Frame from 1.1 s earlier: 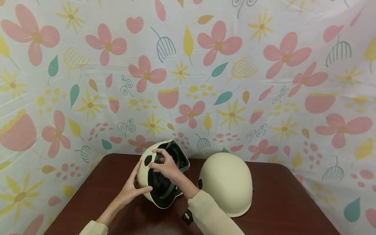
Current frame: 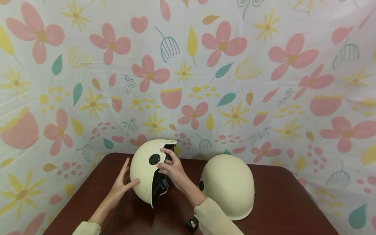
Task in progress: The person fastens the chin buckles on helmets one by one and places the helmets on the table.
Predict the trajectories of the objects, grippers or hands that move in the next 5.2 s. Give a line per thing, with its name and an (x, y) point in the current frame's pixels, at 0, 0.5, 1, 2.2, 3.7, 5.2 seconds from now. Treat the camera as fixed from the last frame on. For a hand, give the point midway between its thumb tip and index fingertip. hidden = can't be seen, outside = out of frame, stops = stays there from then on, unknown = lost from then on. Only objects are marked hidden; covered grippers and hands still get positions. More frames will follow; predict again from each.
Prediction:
cream helmet: (153, 171) (155, 171) (155, 171) (162, 171) (162, 173) (165, 176)
left hand: (139, 168) (144, 169) (145, 168) (151, 167) (148, 167) (150, 174)
right hand: (165, 156) (171, 157) (172, 156) (180, 158) (181, 156) (180, 162)

